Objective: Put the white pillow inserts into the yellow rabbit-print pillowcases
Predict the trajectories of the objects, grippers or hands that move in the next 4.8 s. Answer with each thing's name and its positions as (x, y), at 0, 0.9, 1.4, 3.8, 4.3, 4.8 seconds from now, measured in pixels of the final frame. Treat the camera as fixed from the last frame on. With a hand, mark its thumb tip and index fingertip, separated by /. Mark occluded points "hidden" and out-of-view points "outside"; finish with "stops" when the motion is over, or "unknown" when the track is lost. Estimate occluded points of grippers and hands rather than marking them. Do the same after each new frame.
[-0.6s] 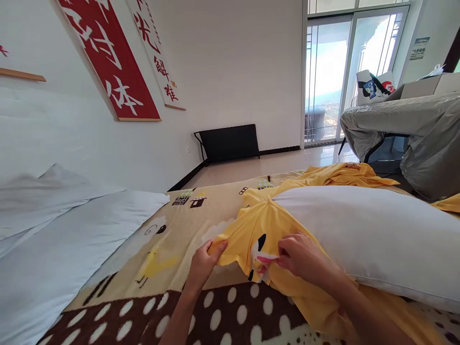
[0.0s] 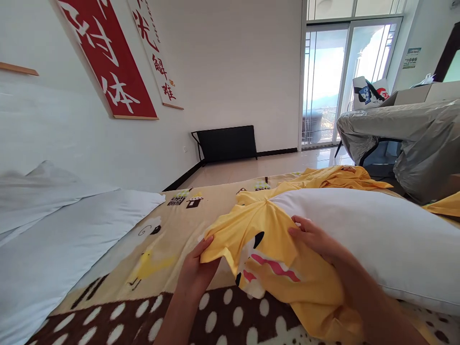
yellow rabbit-print pillowcase: (277, 254) (278, 246) (278, 259) (280, 249) (276, 253) (268, 274)
left hand: (214, 239)/(219, 228) (208, 235)/(213, 248) (225, 241)/(225, 250) unknown
right hand: (288, 228)/(288, 232) (244, 293)/(253, 279) (253, 318)/(255, 324) (251, 284)/(254, 275) (278, 293)/(281, 302) (251, 243)/(242, 236)

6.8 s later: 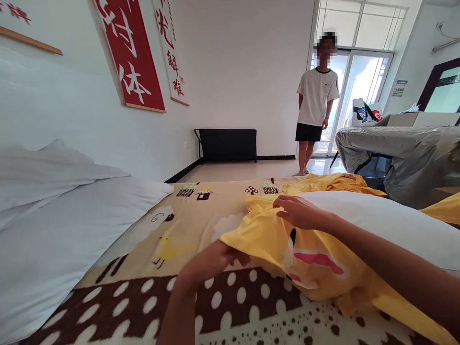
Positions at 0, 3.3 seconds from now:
yellow rabbit-print pillowcase: (302, 251) (269, 257)
white pillow insert: (385, 228) (370, 266)
left hand: (245, 253)/(252, 256) (329, 271)/(318, 239)
right hand: (280, 209)/(278, 209) (329, 207)/(334, 213)

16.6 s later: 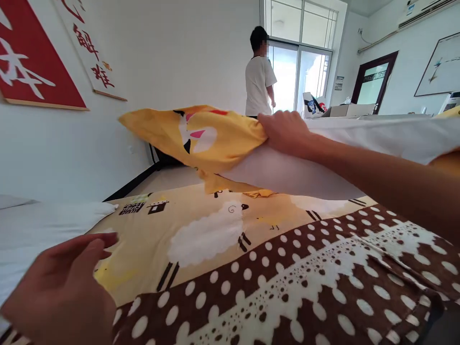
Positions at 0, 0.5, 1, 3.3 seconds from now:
yellow rabbit-print pillowcase: (205, 142) (243, 196) (233, 193) (233, 193)
white pillow insert: (323, 161) (299, 246) (280, 248) (295, 258)
left hand: (118, 240)/(114, 236) (226, 235)/(224, 247) (240, 232)/(238, 234) (198, 223)/(198, 228)
right hand: (267, 141)/(264, 136) (301, 172)/(308, 170) (304, 192)/(309, 200) unknown

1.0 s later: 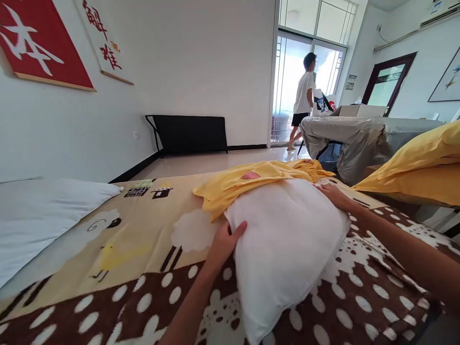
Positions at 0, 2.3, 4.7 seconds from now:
yellow rabbit-print pillowcase: (241, 182) (241, 182) (271, 203)
white pillow insert: (284, 240) (299, 251) (299, 251)
left hand: (246, 221)/(243, 224) (207, 208)/(206, 213) (207, 276)/(212, 277)

